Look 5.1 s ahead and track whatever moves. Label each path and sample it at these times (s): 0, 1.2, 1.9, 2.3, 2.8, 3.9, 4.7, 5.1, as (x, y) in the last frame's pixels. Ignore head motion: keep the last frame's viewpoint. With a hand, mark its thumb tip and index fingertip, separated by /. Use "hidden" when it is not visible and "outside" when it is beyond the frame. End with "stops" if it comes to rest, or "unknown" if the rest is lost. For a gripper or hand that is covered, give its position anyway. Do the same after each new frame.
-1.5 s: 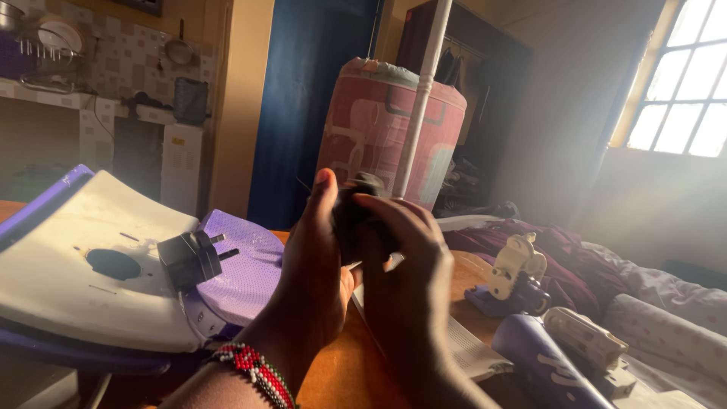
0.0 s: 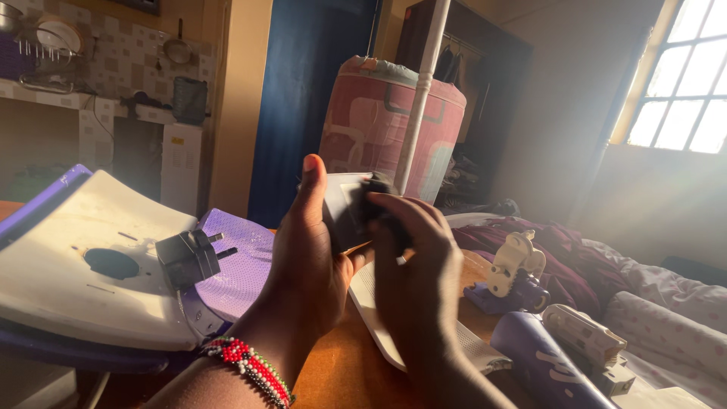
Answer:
black and orange cloth: (381, 214) (397, 209) (446, 229) outside outside (562, 260) outside (5, 346)
black vented electronic box: (346, 211) (341, 218) (398, 188) (627, 285) (656, 363) hidden hidden hidden
left hand: (305, 165)/(360, 181) (307, 187)/(332, 207) (363, 156)/(417, 181) (531, 292)/(504, 227) (449, 391)/(447, 288) outside outside outside
right hand: (377, 223)/(376, 193) (412, 212)/(410, 191) (410, 232)/(429, 204) (713, 347)/outside outside (594, 290)/(535, 240) outside/(0, 267) outside/(6, 276)

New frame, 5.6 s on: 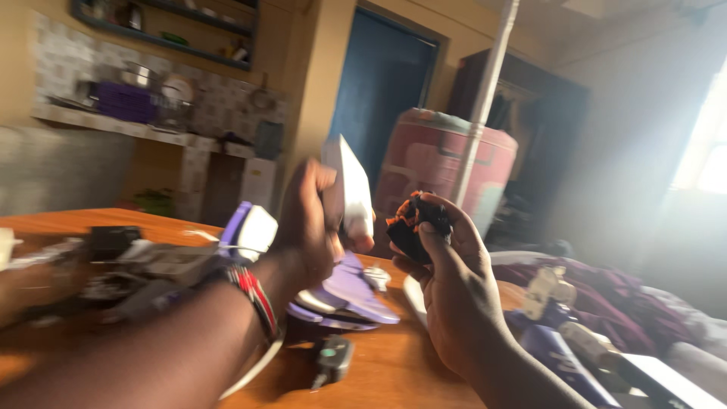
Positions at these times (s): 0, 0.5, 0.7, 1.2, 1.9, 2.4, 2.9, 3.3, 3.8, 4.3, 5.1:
black and orange cloth: (417, 227) (408, 239) (403, 227) (413, 242) (409, 245) (413, 253) (405, 247) (392, 239) (382, 235) (398, 249) (433, 217)
white electronic box: (350, 191) (385, 238) (391, 248) (387, 230) (395, 228) (395, 238) (393, 239) (390, 232) (377, 224) (385, 233) (420, 217)
left hand: (323, 160)/(357, 187) (383, 218)/(415, 221) (373, 219)/(405, 218) (366, 203)/(390, 211) (387, 211)/(409, 225) (390, 218)/(398, 217) (382, 213)/(408, 218) (378, 219)/(408, 225) (356, 204)/(380, 203) (393, 220)/(411, 222) (397, 204)/(425, 208)
right hand: (425, 228)/(419, 206) (398, 249)/(394, 230) (405, 243)/(397, 224) (403, 258)/(403, 235) (416, 254)/(418, 239) (420, 260)/(415, 243) (414, 259)/(408, 233) (408, 259)/(404, 230) (388, 266)/(382, 233) (419, 261)/(407, 237) (440, 235)/(428, 215)

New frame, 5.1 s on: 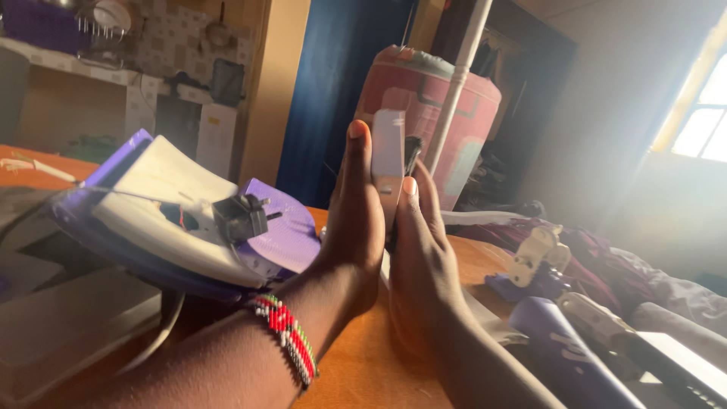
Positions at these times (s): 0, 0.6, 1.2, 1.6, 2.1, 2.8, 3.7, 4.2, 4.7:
black and orange cloth: (409, 165) (480, 109) (690, 149) (722, 203) outside outside outside outside outside
black vented electronic box: (676, 366) (676, 366) (676, 366) (676, 366) (676, 366) (676, 366) (698, 396) outside (693, 400)
white electronic box: (389, 159) (403, 152) (454, 146) (501, 132) (619, 194) (721, 301) (699, 353) (723, 373) (711, 371)
left hand: (352, 138)/(398, 153) (455, 98)/(498, 138) (630, 68)/(577, 98) (686, 78)/(644, 126) outside outside outside outside outside
right hand: (419, 191)/(402, 162) (481, 156)/(434, 136) (696, 207)/(595, 183) outside/(679, 159) outside outside outside outside outside

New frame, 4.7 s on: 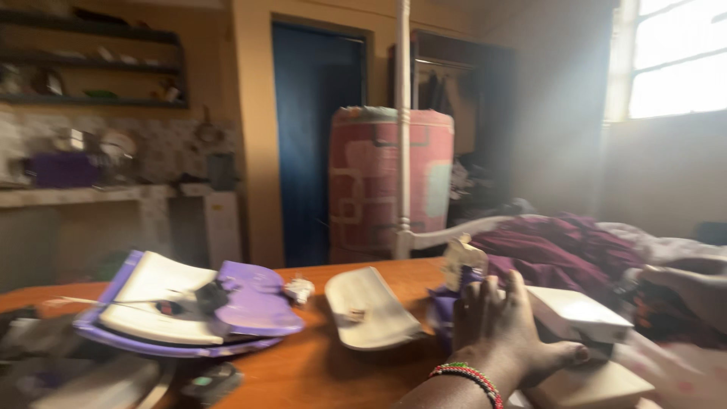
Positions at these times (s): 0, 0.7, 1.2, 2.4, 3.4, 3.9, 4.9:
black and orange cloth: (670, 318) (402, 302) (172, 288) (154, 283) (293, 253) (297, 240) (280, 252)
clear-handled tester screwdriver: hidden outside outside outside (259, 249) (264, 246) (255, 249)
left hand: (580, 356)/(503, 265) (127, 282)/(114, 237) outside (47, 204)/(63, 226) (271, 231)/(289, 243) (275, 247)/(283, 248) (275, 249)/(287, 248)
right hand: (613, 300)/(608, 310) (418, 246)/(411, 254) (156, 249)/(140, 260) (160, 258)/(168, 238) (274, 254)/(278, 232) (290, 253)/(291, 233) (287, 263)/(281, 250)

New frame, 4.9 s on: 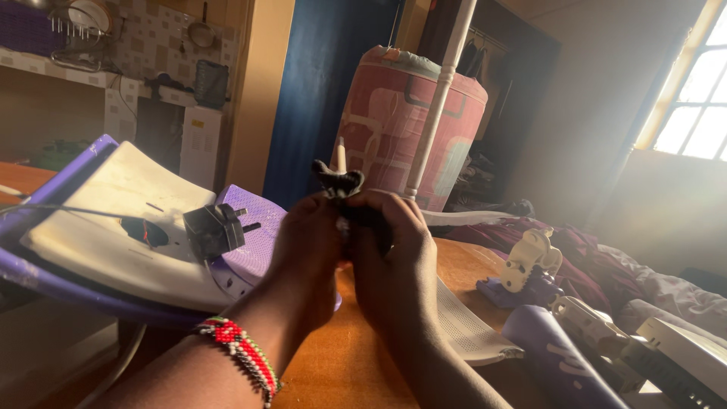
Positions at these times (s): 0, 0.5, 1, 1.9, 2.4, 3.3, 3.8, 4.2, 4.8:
black and orange cloth: (354, 204) (375, 178) (352, 187) (401, 224) (387, 201) (402, 232) (373, 230) (399, 238) (384, 222)
clear-handled tester screwdriver: (341, 187) (360, 184) (340, 187) (315, 183) (350, 195) (365, 202) (320, 187) (365, 184) (360, 190)
left hand: (335, 198)/(356, 201) (359, 204)/(378, 199) (335, 188)/(352, 180) (337, 181)/(332, 178) (356, 182)/(384, 178) (377, 198)/(374, 229) (347, 171)/(344, 195) (383, 186)/(382, 192) (372, 189)/(381, 212)
right hand: (362, 225)/(357, 202) (373, 208)/(378, 166) (358, 217)/(354, 185) (406, 205)/(417, 190) (368, 224)/(380, 187) (377, 248)/(395, 219) (359, 250)/(368, 230) (403, 225)/(381, 227) (373, 218)/(376, 199)

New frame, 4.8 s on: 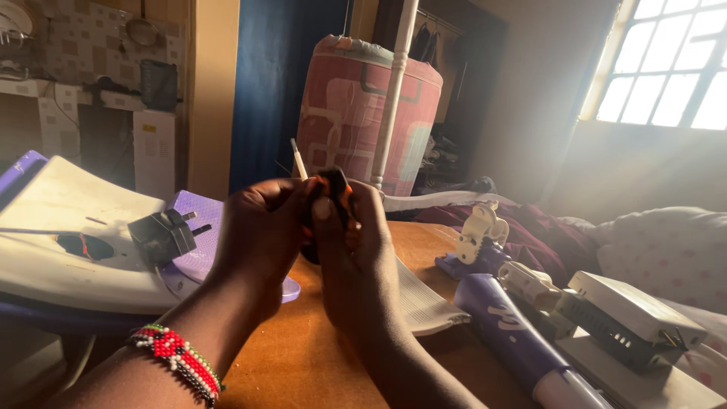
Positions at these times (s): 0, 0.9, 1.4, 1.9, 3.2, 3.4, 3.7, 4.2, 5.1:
black and orange cloth: (329, 210) (337, 224) (320, 228) (327, 232) (332, 228) (333, 230) (338, 231) (339, 224) (343, 236)
clear-handled tester screwdriver: (306, 182) (321, 174) (282, 179) (304, 172) (286, 189) (290, 196) (297, 192) (304, 185) (308, 193)
left hand: (317, 180)/(328, 201) (315, 176)/(336, 179) (295, 170)/(302, 183) (307, 177)/(317, 178) (305, 173)/(300, 197) (300, 173)/(301, 193) (310, 181)/(307, 197) (305, 174)/(310, 182) (306, 184)/(313, 177)
right hand: (318, 208)/(321, 190) (346, 212)/(339, 199) (310, 228)/(320, 205) (329, 210)/(328, 199) (339, 208)/(330, 205) (349, 209)/(338, 208) (354, 204)/(340, 205) (360, 200)/(344, 198) (366, 208)/(349, 213)

